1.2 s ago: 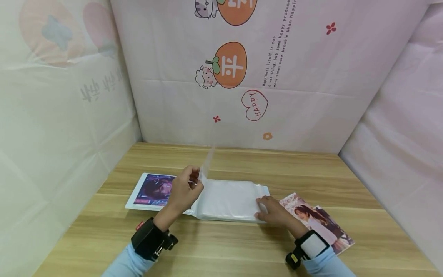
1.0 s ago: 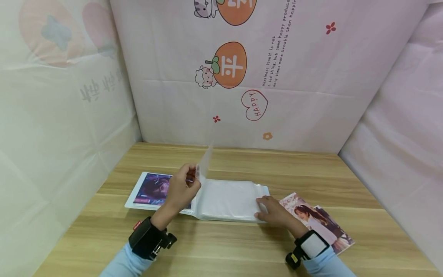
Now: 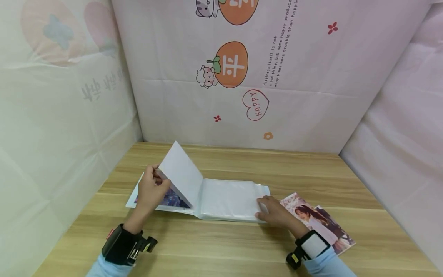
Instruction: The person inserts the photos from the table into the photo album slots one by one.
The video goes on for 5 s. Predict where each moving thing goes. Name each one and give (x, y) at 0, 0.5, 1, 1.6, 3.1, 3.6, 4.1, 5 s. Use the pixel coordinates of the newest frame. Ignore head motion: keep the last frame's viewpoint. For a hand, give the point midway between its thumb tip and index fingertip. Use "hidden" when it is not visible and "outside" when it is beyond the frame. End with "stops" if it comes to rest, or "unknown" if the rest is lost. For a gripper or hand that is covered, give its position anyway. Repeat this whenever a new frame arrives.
left hand: (169, 174) (153, 180) (145, 190) (143, 205) (145, 209) stops

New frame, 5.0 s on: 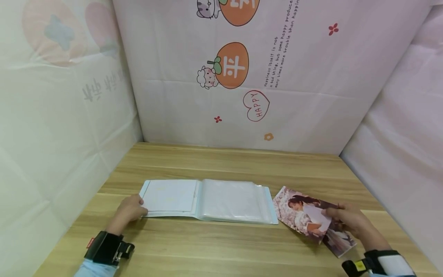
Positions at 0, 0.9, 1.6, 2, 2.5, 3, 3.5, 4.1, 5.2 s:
pink cherry blossom portrait photo: (305, 214) (303, 209) (308, 196) (298, 193) (272, 188) (253, 188) (233, 191) (223, 191) (217, 193)
right hand: (330, 214) (325, 206) (334, 188) (323, 184) (296, 180) (276, 179) (256, 181) (244, 180) (238, 182)

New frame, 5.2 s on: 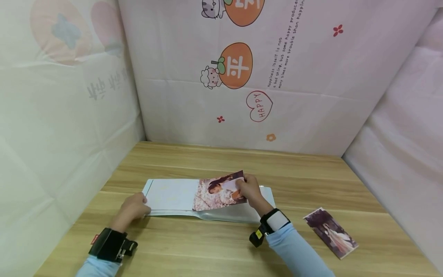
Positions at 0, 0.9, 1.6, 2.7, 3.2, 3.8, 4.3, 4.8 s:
pink cherry blossom portrait photo: (219, 192) (216, 195) (207, 196) (194, 198) (189, 198) (184, 198) (180, 197) (175, 196)
right hand: (241, 182) (245, 187) (236, 191) (225, 193) (220, 194) (215, 194) (210, 195) (204, 195)

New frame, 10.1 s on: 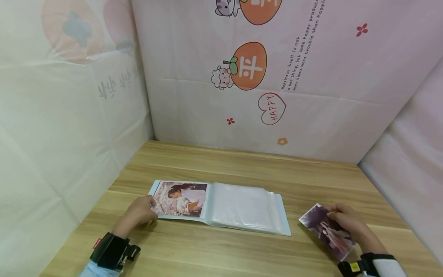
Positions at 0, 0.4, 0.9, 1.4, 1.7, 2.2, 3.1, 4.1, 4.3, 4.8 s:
dark purple portrait photo: (327, 232) (316, 225) (297, 217) (278, 213) (266, 214) (249, 218) (243, 218) (238, 216) (233, 211) (207, 193)
left hand: (158, 212) (166, 210) (181, 207) (201, 208) (214, 209) (232, 211) (228, 212) (224, 209) (219, 205) (194, 192)
right hand: (333, 214) (322, 208) (300, 199) (282, 196) (269, 196) (249, 198) (254, 199) (270, 213) stops

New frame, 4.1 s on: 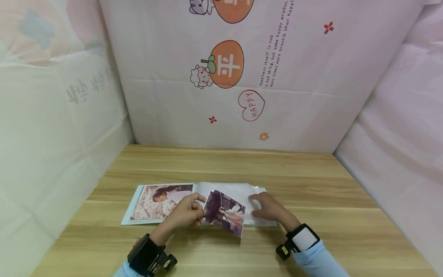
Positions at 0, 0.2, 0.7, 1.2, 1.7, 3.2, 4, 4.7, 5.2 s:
dark purple portrait photo: (224, 212) (219, 208) (192, 193) (179, 194) (183, 198) (183, 197) (187, 198) (190, 197) (198, 198)
left hand: (209, 207) (205, 204) (179, 193) (165, 195) (169, 199) (169, 199) (172, 199) (176, 198) (183, 197)

